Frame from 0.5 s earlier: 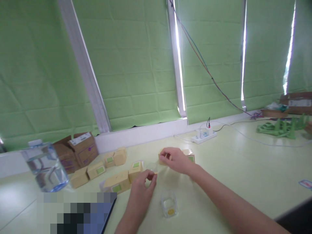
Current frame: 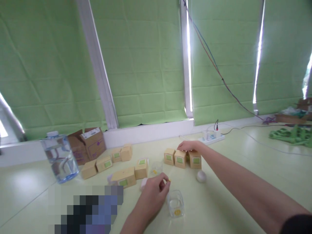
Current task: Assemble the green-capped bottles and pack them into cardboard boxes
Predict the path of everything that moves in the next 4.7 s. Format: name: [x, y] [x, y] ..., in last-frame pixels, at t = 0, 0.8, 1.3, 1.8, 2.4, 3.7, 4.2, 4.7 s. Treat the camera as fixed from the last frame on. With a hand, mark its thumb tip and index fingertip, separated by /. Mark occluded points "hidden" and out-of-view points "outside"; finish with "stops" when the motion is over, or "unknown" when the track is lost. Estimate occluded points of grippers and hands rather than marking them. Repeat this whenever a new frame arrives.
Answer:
green plastic cap: hidden [175, 148] [171, 171] [172, 178] [172, 178] [172, 178] [168, 175] [174, 167]
green plastic cap: [188, 158] [188, 158] [188, 158] [188, 158] [188, 158] [167, 151] [166, 186] [166, 186]
small gold screw: [169, 181] [170, 184] [158, 167] [170, 180] [170, 181] [168, 178] [155, 167] [162, 172]
left hand: [169, 182]/[169, 187] [170, 185]/[170, 190] [159, 170]/[160, 173] [168, 182]/[170, 186] [169, 183]/[171, 188] [166, 180]/[169, 184] [156, 169]/[156, 171] [162, 175]/[164, 177]
right hand: [177, 147]/[177, 145] [177, 150]/[177, 148] [177, 175]/[175, 169] [180, 163]/[178, 162] [182, 147]/[183, 147] [168, 148]/[171, 147] [164, 181]/[164, 179] [168, 170]/[165, 171]

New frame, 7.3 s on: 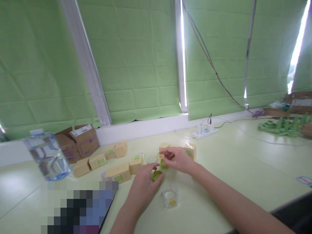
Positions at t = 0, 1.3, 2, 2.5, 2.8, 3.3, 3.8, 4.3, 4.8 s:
green plastic cap: [157, 175] [158, 169] [160, 170] [159, 169] [159, 168] [158, 168] [158, 166] [160, 165] [160, 165]
small gold screw: [160, 156] [160, 166] hidden hidden hidden hidden hidden hidden hidden
left hand: [161, 176]/[161, 167] [158, 175]/[162, 162] [159, 176]/[163, 164] [159, 176]/[163, 164] [159, 174]/[162, 164] [159, 174]/[161, 163] [159, 172]/[160, 161] [158, 172]/[160, 159] [159, 172]/[163, 161]
right hand: [164, 160]/[160, 156] [160, 171]/[160, 170] [162, 171]/[163, 171] [160, 172]/[160, 171] [160, 170]/[160, 171] [159, 170]/[159, 172] [159, 168]/[157, 168] [160, 166]/[159, 166] [162, 167]/[164, 168]

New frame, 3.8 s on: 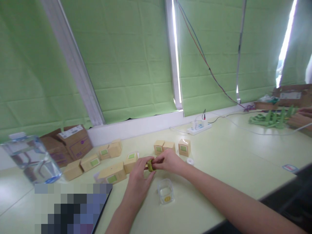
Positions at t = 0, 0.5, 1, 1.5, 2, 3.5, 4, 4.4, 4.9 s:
right hand: [153, 167]/[152, 167] [155, 165]/[154, 164] [156, 166]/[158, 167] [154, 166]/[155, 167] [151, 165]/[150, 165] [154, 164]/[154, 167] stops

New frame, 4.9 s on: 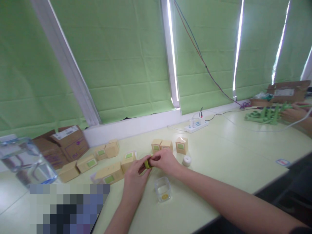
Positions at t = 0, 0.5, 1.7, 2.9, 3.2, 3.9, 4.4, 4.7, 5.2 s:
left hand: [150, 168]/[151, 157] [150, 169]/[151, 157] [147, 162]/[147, 161] [151, 166]/[145, 158] [151, 167]/[146, 160] [147, 162]/[145, 158] [148, 163]/[145, 161] [145, 161]/[146, 161] [144, 159]/[147, 161]
right hand: [150, 162]/[150, 165] [149, 163]/[149, 166] [149, 161]/[148, 159] [150, 163]/[149, 160] [150, 164]/[149, 162] [148, 161]/[148, 157] [148, 161]/[147, 162] [149, 161]/[148, 161] [152, 152]/[150, 153]

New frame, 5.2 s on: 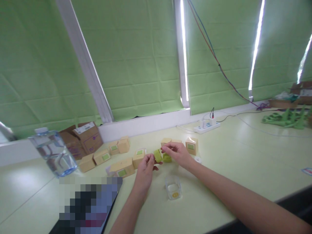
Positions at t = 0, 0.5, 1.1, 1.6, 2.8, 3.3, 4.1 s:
white round knob: [198, 159] [198, 159] [198, 159] [198, 159] [165, 153] [163, 154] [163, 157]
left hand: [155, 155]/[158, 158] [157, 158]/[157, 163] [156, 159]/[156, 162] [163, 165]/[162, 152] [163, 167]/[162, 155] [161, 165]/[159, 155] [160, 166]/[159, 155]
right hand: [163, 149]/[160, 150] [159, 164]/[157, 153] [162, 165]/[159, 152] [159, 164]/[157, 152] [169, 160]/[162, 153] [164, 159]/[162, 151] [164, 162]/[163, 155]

